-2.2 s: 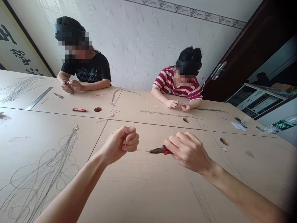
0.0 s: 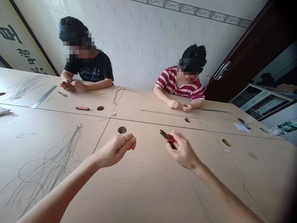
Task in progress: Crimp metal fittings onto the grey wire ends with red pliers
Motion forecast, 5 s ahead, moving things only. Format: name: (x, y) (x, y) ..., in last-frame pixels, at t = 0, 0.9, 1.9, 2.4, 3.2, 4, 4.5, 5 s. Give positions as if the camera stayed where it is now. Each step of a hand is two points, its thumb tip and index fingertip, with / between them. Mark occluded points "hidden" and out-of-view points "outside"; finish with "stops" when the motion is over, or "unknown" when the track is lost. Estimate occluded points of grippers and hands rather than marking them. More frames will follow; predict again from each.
red-handled pliers: (170, 140) (153, 145) (161, 150) (162, 151) (163, 151) (166, 149) (189, 135) (184, 136)
grey wire with metal fitting: (132, 140) (139, 145) (145, 143) (146, 143) (146, 144) (144, 143) (150, 142) (170, 131)
left hand: (133, 139)/(129, 151) (134, 145)/(133, 154) (140, 142)/(140, 147) (141, 142)/(141, 147) (140, 143)/(143, 142) (141, 138)/(149, 130) (117, 149)/(109, 158) (86, 117)/(102, 122)
right hand: (168, 143)/(166, 143) (143, 146)/(147, 153) (151, 147)/(152, 152) (153, 149)/(154, 153) (153, 147)/(155, 154) (156, 146)/(158, 151) (181, 133)/(182, 137) (175, 133)/(177, 138)

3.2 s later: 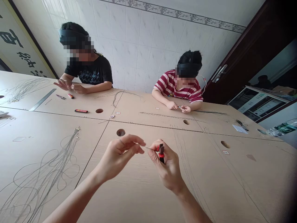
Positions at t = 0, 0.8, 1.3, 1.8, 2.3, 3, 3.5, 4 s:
red-handled pliers: (161, 154) (164, 151) (188, 138) (182, 138) (164, 148) (160, 149) (162, 145) (164, 145)
grey wire with metal fitting: (144, 147) (143, 146) (148, 145) (168, 134) (149, 142) (149, 143) stops
left hand: (138, 146)/(141, 145) (139, 141)/(147, 133) (116, 152)/(108, 161) (84, 120)/(101, 125) (148, 141)/(150, 143) (148, 141)/(145, 148) (145, 143)/(145, 149) (144, 144)/(150, 145)
right hand: (151, 149)/(153, 157) (154, 149)/(157, 154) (179, 135)/(181, 139) (173, 136)/(175, 141) (154, 146)/(156, 150) (152, 148)/(153, 150) (150, 145)/(155, 153) (153, 145)/(157, 153)

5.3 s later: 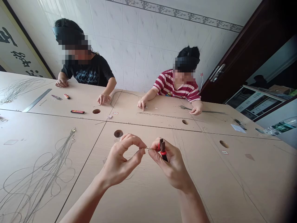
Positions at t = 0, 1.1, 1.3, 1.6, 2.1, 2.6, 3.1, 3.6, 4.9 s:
left hand: (140, 149)/(144, 151) (140, 147)/(140, 153) (139, 148)/(139, 154) (140, 149)/(142, 154) (140, 149)/(145, 151) (141, 148)/(142, 154) (141, 148)/(145, 153) (141, 148)/(140, 156) (142, 150)/(143, 155)

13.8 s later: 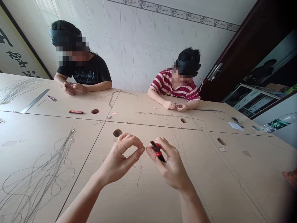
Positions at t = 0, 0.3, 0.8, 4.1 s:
grey wire with metal fitting: (143, 151) (144, 150) (145, 138) (178, 171)
left hand: (141, 148)/(141, 153) (141, 149)/(141, 153) (145, 137)/(144, 141) (169, 129)/(168, 125)
right hand: (149, 149)/(150, 155) (149, 149)/(149, 154) (146, 149)/(139, 144) unknown

